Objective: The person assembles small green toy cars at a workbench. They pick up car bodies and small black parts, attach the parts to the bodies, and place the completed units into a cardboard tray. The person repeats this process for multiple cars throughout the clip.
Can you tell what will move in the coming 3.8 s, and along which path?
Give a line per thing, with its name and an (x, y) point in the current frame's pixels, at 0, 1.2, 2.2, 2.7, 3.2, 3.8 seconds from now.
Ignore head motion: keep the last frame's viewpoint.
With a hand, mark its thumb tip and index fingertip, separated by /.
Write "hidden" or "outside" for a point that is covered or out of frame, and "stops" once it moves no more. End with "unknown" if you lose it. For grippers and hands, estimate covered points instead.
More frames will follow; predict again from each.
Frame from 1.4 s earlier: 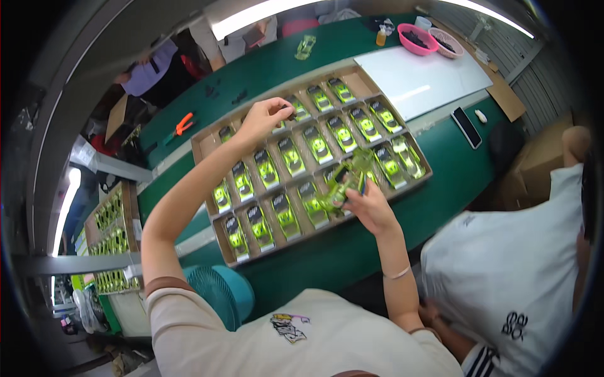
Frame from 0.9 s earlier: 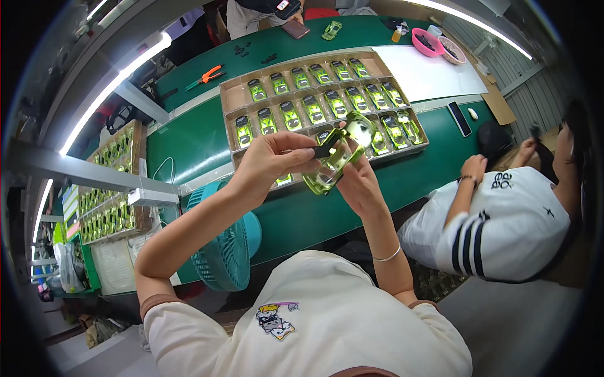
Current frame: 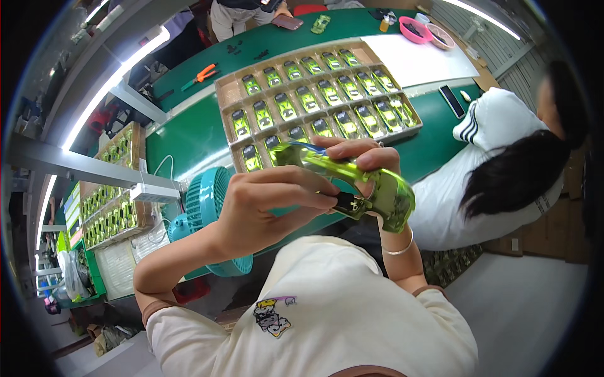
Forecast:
green toy car body: (351, 177) (367, 137) (363, 123) (358, 122) (362, 131) (359, 125)
small black plastic part: hidden hidden hidden hidden (246, 42) (265, 45)
left hand: (319, 205)/(330, 200) (231, 57)/(230, 54) (234, 50)/(231, 49) (244, 49)/(243, 48) (246, 42)/(246, 42) (265, 45)/(264, 45)
right hand: (340, 206)/(358, 155) (373, 138)/(367, 129) (368, 127)/(360, 121) (366, 122)/(359, 118) (368, 137)/(360, 124) (359, 132)/(361, 118)

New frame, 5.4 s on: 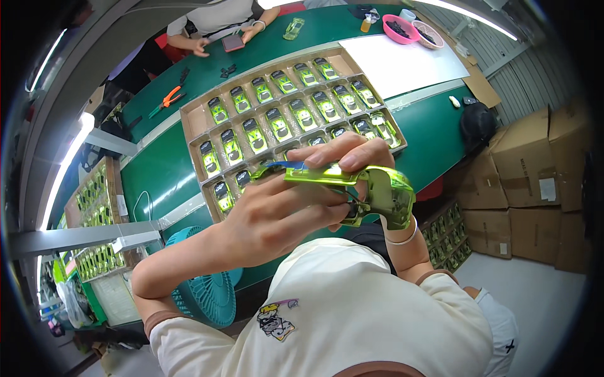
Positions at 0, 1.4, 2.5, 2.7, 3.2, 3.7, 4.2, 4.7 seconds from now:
green toy car body: (340, 183) (479, 109) (474, 109) (471, 108) (453, 110) (379, 109) (369, 130) (344, 62)
left hand: (325, 221)/(340, 211) (472, 139)/(464, 104) (469, 135)/(460, 103) (466, 134)/(457, 102) (454, 130)/(437, 108) (381, 120)/(383, 127) (382, 155)/(351, 144) (308, 201)/(295, 196)
right hand: (346, 210)/(344, 165) (463, 108)/(464, 103) (457, 109)/(460, 103) (459, 106)/(455, 101) (442, 106)/(436, 107) (384, 114)/(376, 119) (365, 126)/(365, 127) (341, 66)/(352, 56)

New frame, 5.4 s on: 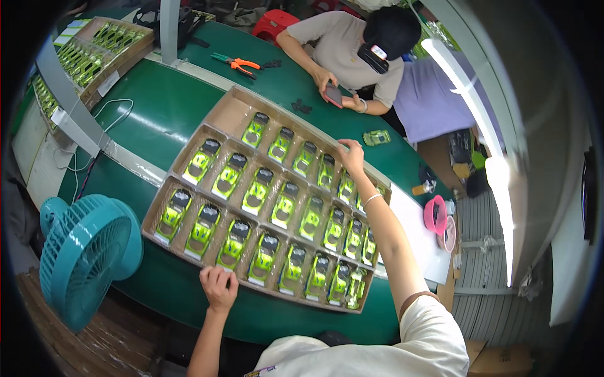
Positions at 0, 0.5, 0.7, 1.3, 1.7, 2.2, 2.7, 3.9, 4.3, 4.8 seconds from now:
green toy car body: (356, 287) (356, 287) (356, 287) (356, 287) (357, 281) (355, 284) (352, 285) (389, 337) (412, 367) (409, 364)
small black plastic part: hidden (298, 104) (289, 110) (255, 295) (281, 309) (277, 317) (309, 320) (376, 334) (396, 370) (399, 355)
left hand: (232, 274)/(229, 274) (239, 285)/(234, 280) (239, 281)/(234, 277) (250, 303)/(247, 296) (276, 314)/(274, 310) (275, 322)/(273, 319) (307, 325)/(305, 323) (371, 338)/(370, 336) (386, 369)/(395, 364) (389, 357)/(394, 358)
right hand: (339, 147)/(342, 142) (294, 109)/(299, 107) (290, 115)/(290, 114) (275, 298)/(271, 286) (344, 281)/(358, 277) (347, 295)/(357, 294) (351, 286)/(357, 285) (372, 348)/(385, 312) outside/(418, 356) outside/(402, 341)

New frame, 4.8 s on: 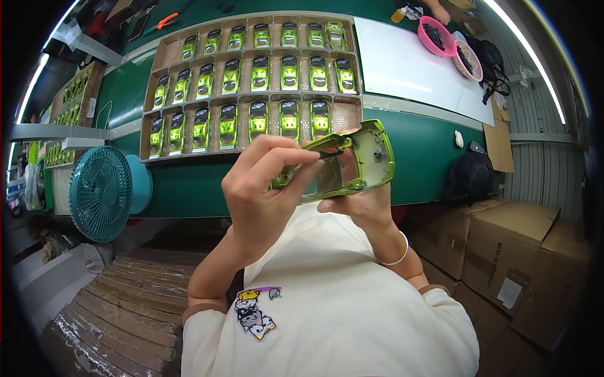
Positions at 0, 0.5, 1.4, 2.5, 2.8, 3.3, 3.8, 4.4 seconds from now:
green toy car body: (335, 164) (330, 170) (315, 173) (262, 173) (267, 195) (298, 191) (343, 153) (340, 143)
small black plastic part: (327, 156) (324, 156) (316, 153) (292, 154) (290, 163) (296, 164) (328, 148) hidden
left hand: (312, 161)/(308, 157) (307, 164)/(301, 160) (306, 162)/(313, 140) (281, 154)/(267, 136) (281, 172)/(281, 155) (295, 176)/(291, 158) (326, 151)/(314, 129) (230, 45)/(224, 39)
right hand: (309, 210)/(343, 139) (302, 208)/(334, 149) (290, 205)/(318, 154) (286, 220)/(303, 139) (298, 178)/(296, 151) (306, 172)/(308, 160) (337, 175)/(329, 143) (342, 155)/(345, 143)

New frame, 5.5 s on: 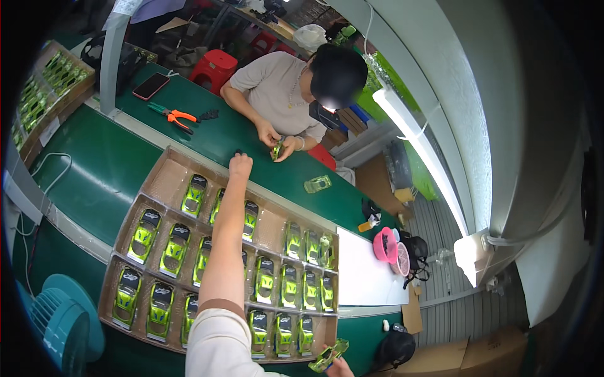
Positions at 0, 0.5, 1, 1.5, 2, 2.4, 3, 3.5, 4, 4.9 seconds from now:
green toy car body: (328, 355) (347, 341) outside outside outside outside (331, 368) (319, 364) (317, 354) (293, 357)
small black plastic part: (239, 153) (283, 200) outside outside outside outside (265, 327) hidden hidden (263, 186)
left hand: (246, 163)/(246, 162) (280, 200)/(279, 194) outside outside outside outside (261, 318)/(257, 306) (244, 179)/(241, 171) (167, 348)/(164, 343) unknown
right hand: (336, 358)/(331, 346) (349, 348)/(349, 333) outside outside outside outside outside/(338, 357) (320, 371)/(325, 354) (320, 358)/(322, 346) (299, 358)/(299, 347)

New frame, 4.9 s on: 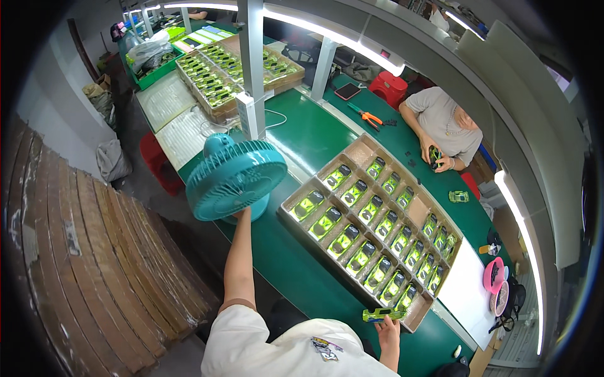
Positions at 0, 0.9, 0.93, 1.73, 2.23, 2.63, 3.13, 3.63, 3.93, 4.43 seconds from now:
green toy car body: (383, 315) (405, 262) (407, 256) (434, 317) (427, 311) (413, 292) (407, 326) (392, 336) (388, 336) (405, 334)
cardboard tray of toy cars: (382, 226) (382, 226) (382, 226) (382, 226) (379, 226) (360, 208) (368, 210) stops
right hand: (387, 317)/(392, 310) (405, 269)/(410, 262) (409, 259)/(413, 254) (439, 316)/(435, 315) (435, 315)/(430, 310) (419, 294)/(416, 289) (414, 331)/(410, 322) (400, 341)/(397, 330) (392, 339)/(390, 331) (404, 342)/(405, 333)

